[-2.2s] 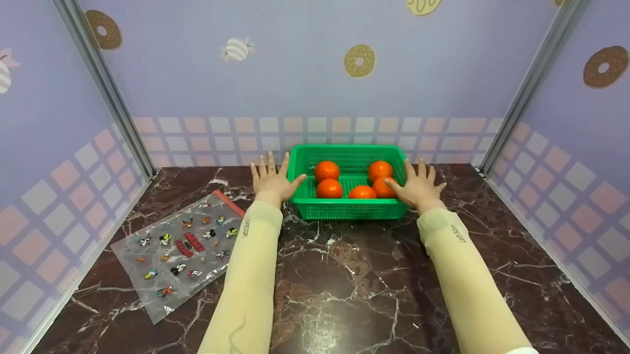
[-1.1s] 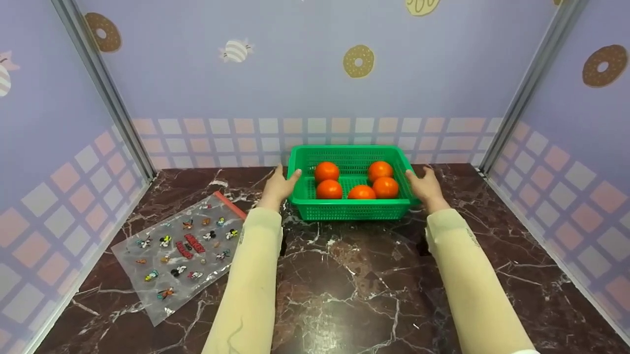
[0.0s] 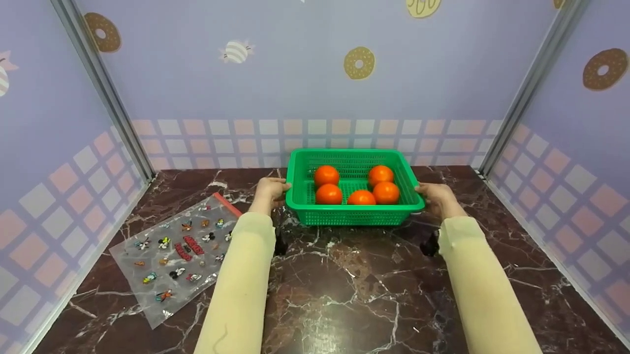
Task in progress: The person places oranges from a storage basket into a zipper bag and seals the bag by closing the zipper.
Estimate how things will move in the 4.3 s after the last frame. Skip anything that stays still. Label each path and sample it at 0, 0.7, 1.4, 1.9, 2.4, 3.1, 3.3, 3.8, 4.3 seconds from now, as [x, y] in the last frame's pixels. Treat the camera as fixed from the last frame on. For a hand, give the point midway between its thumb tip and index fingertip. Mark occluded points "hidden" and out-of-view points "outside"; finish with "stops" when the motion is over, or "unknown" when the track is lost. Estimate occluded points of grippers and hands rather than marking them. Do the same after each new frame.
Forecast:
green plastic basket: [353, 187] [354, 192] [355, 202] [354, 210] [355, 220] stops
orange: [361, 200] [363, 205] [364, 218] [364, 229] [365, 240] stops
orange: [329, 196] [329, 201] [329, 213] [328, 223] [327, 233] [326, 238] stops
left hand: [286, 178] [285, 183] [283, 195] [282, 205] [281, 217] [280, 224] [280, 224] [253, 209] unknown
right hand: [413, 182] [413, 188] [418, 198] [417, 207] [420, 221] stops

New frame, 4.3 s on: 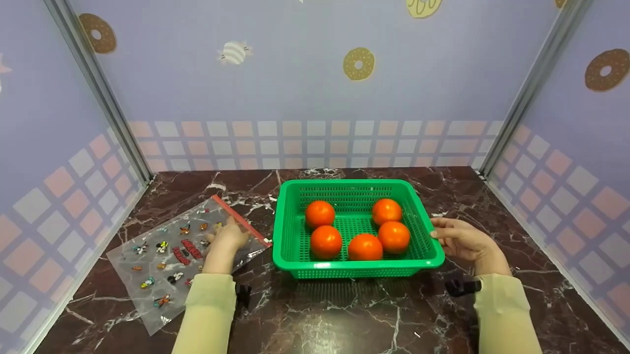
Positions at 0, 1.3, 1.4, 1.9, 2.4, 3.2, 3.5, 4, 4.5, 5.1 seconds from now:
clear zipper bag with red seal: hidden [190, 248] [190, 248] [190, 247] [191, 248] [191, 242] [198, 234] [211, 227] [220, 224] [230, 224]
right hand: [422, 226] [422, 223] [422, 223] [423, 224] [424, 224] [423, 224] [422, 224] [422, 223] [424, 197] [327, 199]

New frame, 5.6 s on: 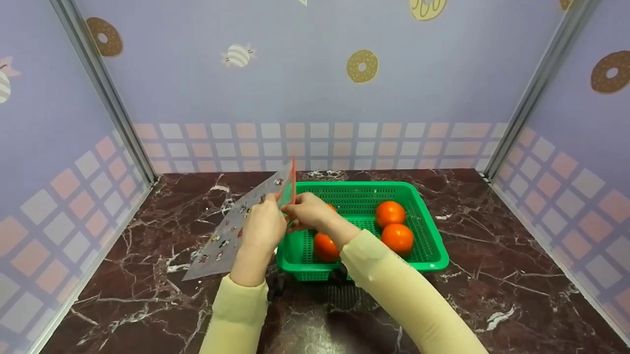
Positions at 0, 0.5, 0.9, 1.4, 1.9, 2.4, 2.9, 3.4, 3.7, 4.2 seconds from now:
clear zipper bag with red seal: [242, 225] [257, 217] [257, 206] [267, 210] [272, 211] stops
left hand: [275, 199] [252, 191] [220, 183] [244, 180] [251, 182] [255, 183] stops
right hand: [278, 206] [289, 207] [311, 202] [310, 206] [306, 206] [311, 205] [330, 216] [341, 231] [346, 238] [348, 245]

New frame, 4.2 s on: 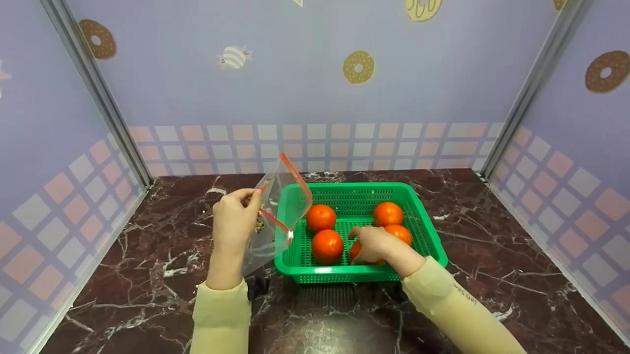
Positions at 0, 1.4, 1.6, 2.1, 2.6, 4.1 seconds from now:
orange: [365, 254] [364, 251] [363, 249] [359, 239] [353, 222] [294, 193]
right hand: [347, 247] [349, 245] [348, 242] [345, 232] [339, 213] [283, 186]

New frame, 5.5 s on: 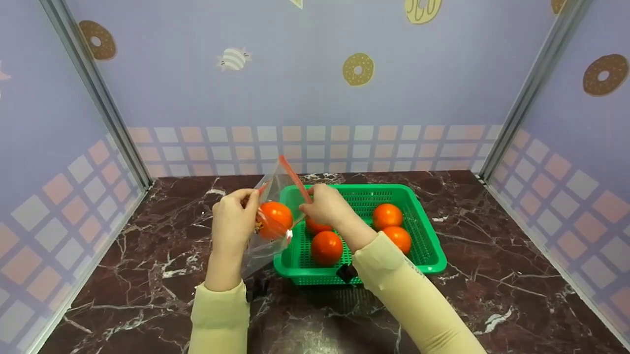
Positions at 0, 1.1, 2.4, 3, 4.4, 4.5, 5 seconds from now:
orange: [274, 220] [237, 257] stops
left hand: [254, 187] [235, 180] [241, 181] stops
right hand: [299, 197] [297, 192] [306, 201] [309, 223] [317, 250] [318, 248] [317, 235]

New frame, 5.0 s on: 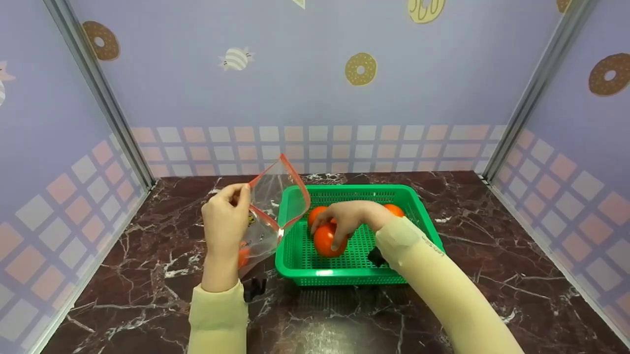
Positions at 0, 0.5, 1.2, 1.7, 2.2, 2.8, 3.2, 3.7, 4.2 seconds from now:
orange: [330, 240] [325, 222] [329, 199] [313, 190] [293, 193] [287, 199] [254, 239] [251, 247] [252, 249]
right hand: [319, 236] [319, 216] [325, 191] [310, 183] [289, 186] [281, 192] [282, 192] [284, 192] [292, 185]

